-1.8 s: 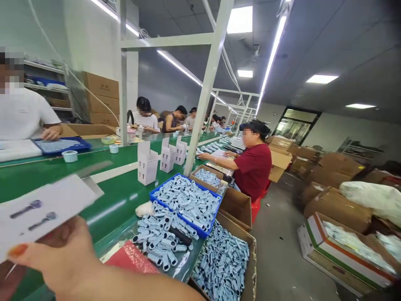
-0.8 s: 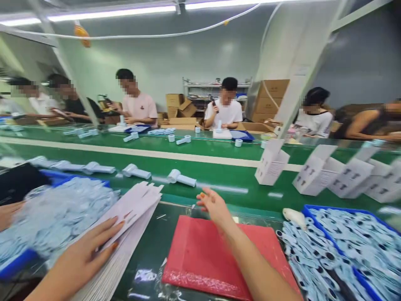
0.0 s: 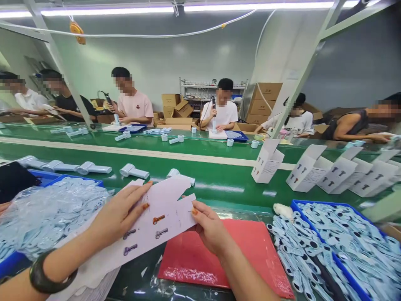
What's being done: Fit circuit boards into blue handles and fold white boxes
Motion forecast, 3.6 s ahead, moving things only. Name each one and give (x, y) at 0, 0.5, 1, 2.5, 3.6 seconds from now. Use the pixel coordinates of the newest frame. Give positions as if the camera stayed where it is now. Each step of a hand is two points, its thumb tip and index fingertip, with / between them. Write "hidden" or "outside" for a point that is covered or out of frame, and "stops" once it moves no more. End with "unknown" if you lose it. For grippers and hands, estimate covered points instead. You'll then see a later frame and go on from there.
white printed box: (147, 222) (216, 210) (228, 234) (230, 205) (234, 211)
left hand: (145, 204)/(152, 185) (214, 211)/(223, 188) (225, 254)/(239, 219) (240, 234)/(236, 190) (239, 203)/(235, 173)
right hand: (190, 211)/(180, 201) (235, 226)/(230, 220) (250, 224)/(244, 219) (257, 253)/(284, 192) (253, 250)/(270, 194)

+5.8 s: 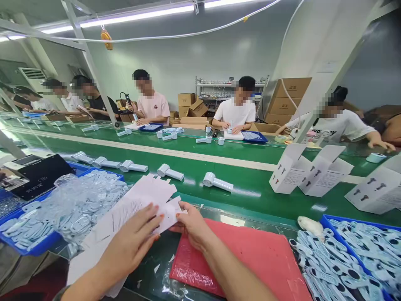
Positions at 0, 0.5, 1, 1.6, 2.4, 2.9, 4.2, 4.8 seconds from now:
white printed box: (138, 213) (234, 225) (285, 255) outside hidden (394, 297) (311, 239) (290, 195)
left hand: (152, 228)/(161, 210) (213, 207)/(218, 192) (240, 244)/(251, 218) (277, 237)/(266, 189) (267, 245)/(292, 244) (270, 251)/(280, 226) (261, 217)/(256, 185) (257, 202)/(240, 166)
right hand: (172, 213)/(172, 206) (233, 234)/(234, 227) unknown

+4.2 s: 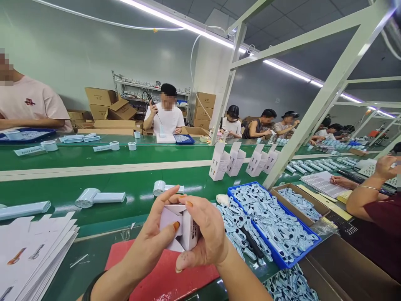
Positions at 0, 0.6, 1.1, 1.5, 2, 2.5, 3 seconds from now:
white printed box: (179, 227) (182, 194) (211, 148) (205, 162) (210, 163) stops
light blue fan handle: (165, 189) (165, 189) (165, 189) (181, 189) (188, 207) (189, 242) (188, 251)
small blue button cover: hidden hidden hidden hidden (217, 216) (202, 230) (201, 241)
left hand: (177, 219)/(173, 190) (178, 205)/(160, 175) (181, 176)/(179, 174) (176, 191)/(175, 189) (178, 210)/(178, 209) (178, 239)/(181, 240) (178, 246)/(182, 246)
right hand: (168, 274)/(188, 207) (212, 218)/(206, 193) (198, 160)/(208, 157) (205, 172)/(216, 165) (218, 220)/(218, 215) (204, 231)/(207, 231) (203, 240)/(203, 236)

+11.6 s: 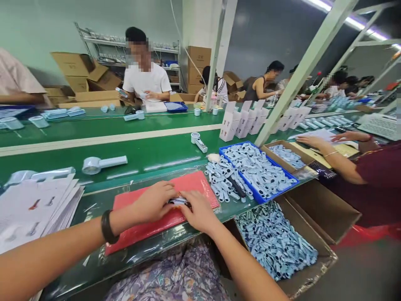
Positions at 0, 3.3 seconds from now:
light blue fan handle: (177, 201) (193, 139)
light blue fan handle: (103, 163) (177, 197)

